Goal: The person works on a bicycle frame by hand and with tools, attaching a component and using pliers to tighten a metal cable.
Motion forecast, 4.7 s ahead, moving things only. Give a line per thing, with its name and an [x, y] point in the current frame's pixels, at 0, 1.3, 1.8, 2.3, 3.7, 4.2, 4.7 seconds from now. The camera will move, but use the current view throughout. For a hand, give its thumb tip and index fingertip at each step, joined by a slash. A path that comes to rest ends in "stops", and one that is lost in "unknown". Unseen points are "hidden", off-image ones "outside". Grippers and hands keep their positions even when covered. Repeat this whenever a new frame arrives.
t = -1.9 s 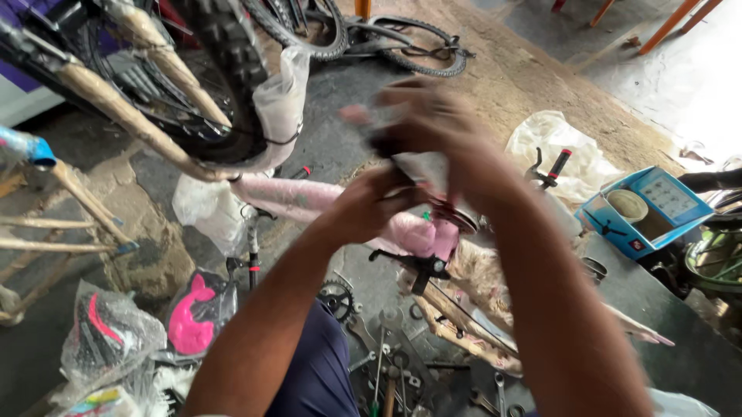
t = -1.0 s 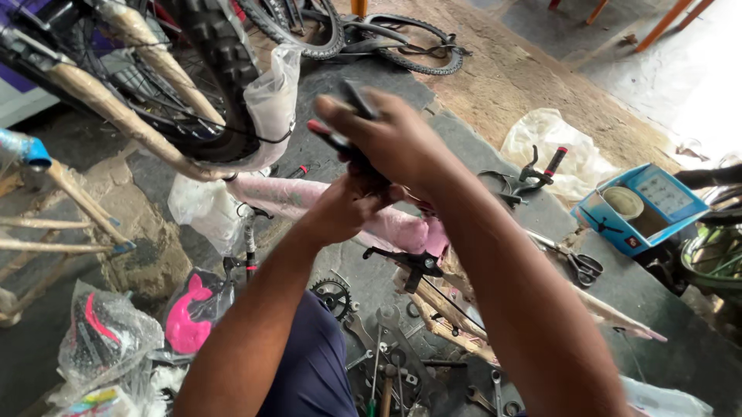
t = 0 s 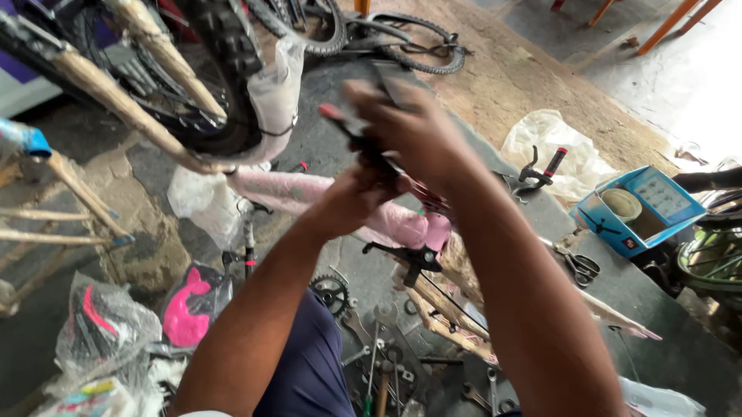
red and black pliers: [377, 156] [518, 213] [521, 213] [516, 218] [515, 208] [515, 210] [505, 207]
left hand: [420, 185]/[427, 185] [461, 202]/[450, 204] [472, 206]/[459, 205] [469, 212]/[458, 210] [474, 201]/[466, 203] [461, 205]/[459, 198] [467, 208]/[448, 204]
right hand: [367, 105]/[365, 116] [603, 179]/[517, 150] [611, 180]/[520, 129] [616, 194]/[523, 145] [634, 186]/[531, 124] [616, 180]/[514, 127] [600, 186]/[511, 138]

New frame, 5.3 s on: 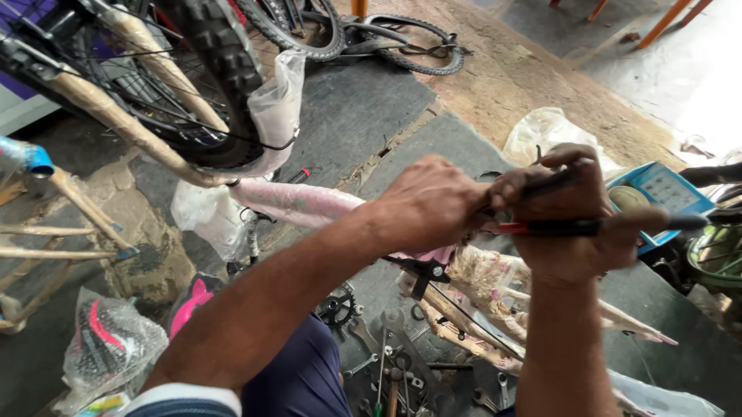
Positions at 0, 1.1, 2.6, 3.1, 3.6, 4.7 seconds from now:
red and black pliers: [536, 224] [516, 214] [525, 217] [526, 220] [530, 217] [455, 189]
left hand: [477, 212]/[468, 214] [465, 209]/[467, 210] [483, 217]/[482, 220] [473, 218]/[470, 217] [476, 212]/[473, 213] [458, 205]/[464, 203]
right hand: [664, 203]/[545, 167] [595, 153]/[525, 121] [574, 141]/[527, 136] [544, 170]/[496, 140] [632, 195]/[533, 153] [492, 127]/[475, 112]

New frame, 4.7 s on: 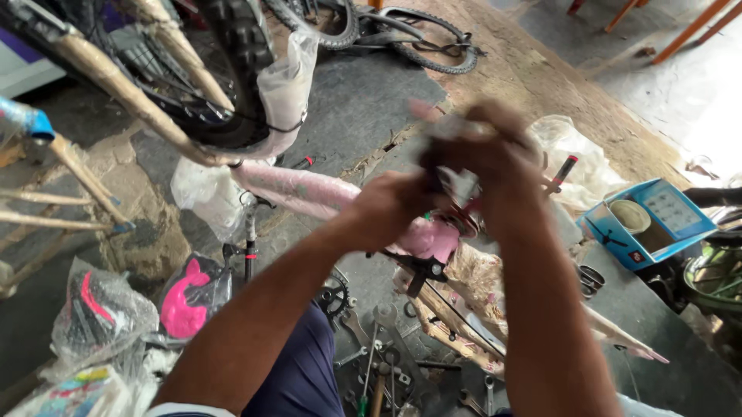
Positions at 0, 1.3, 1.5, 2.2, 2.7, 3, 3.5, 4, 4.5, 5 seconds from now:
red and black pliers: [446, 185] [507, 209] [503, 205] [493, 205] [475, 197] [510, 196] [481, 200] [608, 206] [410, 362] [411, 354]
left hand: [449, 201]/[455, 200] [574, 171]/[688, 179] [582, 157]/[638, 153] [574, 151]/[614, 128] [538, 110]/[532, 97] [549, 114]/[584, 106] [548, 117]/[560, 104] [348, 261]/[342, 225] [329, 306]/[345, 293] [323, 317]/[332, 301]
right hand: [483, 122]/[466, 108] [549, 171]/[529, 164] [546, 168]/[528, 141] [540, 168]/[488, 144] [483, 144]/[452, 148] [559, 162]/[502, 171] [501, 163]/[472, 167] [686, 170]/[659, 137] [410, 333]/[400, 341] [424, 326]/[407, 334]

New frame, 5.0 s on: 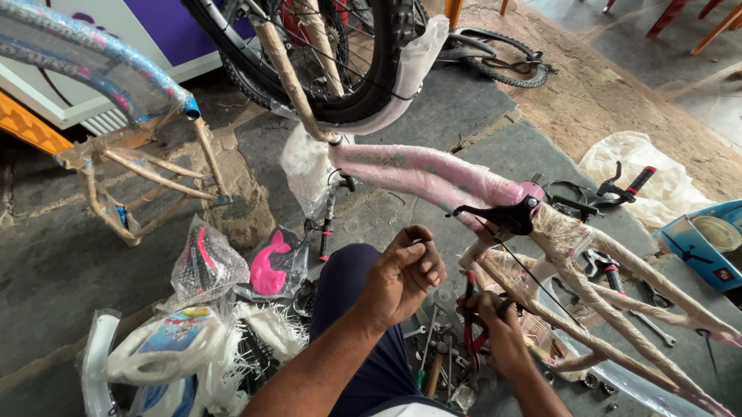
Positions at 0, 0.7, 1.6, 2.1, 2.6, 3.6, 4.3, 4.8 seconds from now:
red and black pliers: [473, 324] [621, 175] [590, 164] [655, 189] [425, 361] hidden hidden [502, 342]
left hand: [418, 249]/[426, 239] [636, 110]/[737, 87] [664, 86]/[652, 87] [548, 215]/[530, 180] [490, 255]/[496, 269] [501, 148]/[510, 154] [511, 170]/[493, 161] [548, 191]/[525, 188]
right hand: [489, 298]/[470, 306] [644, 150]/[633, 132] [617, 130]/[584, 134] [670, 221]/[659, 210] [416, 370]/[432, 366] [439, 318]/[440, 317] [554, 197]/[553, 181] [550, 208]/[549, 197]

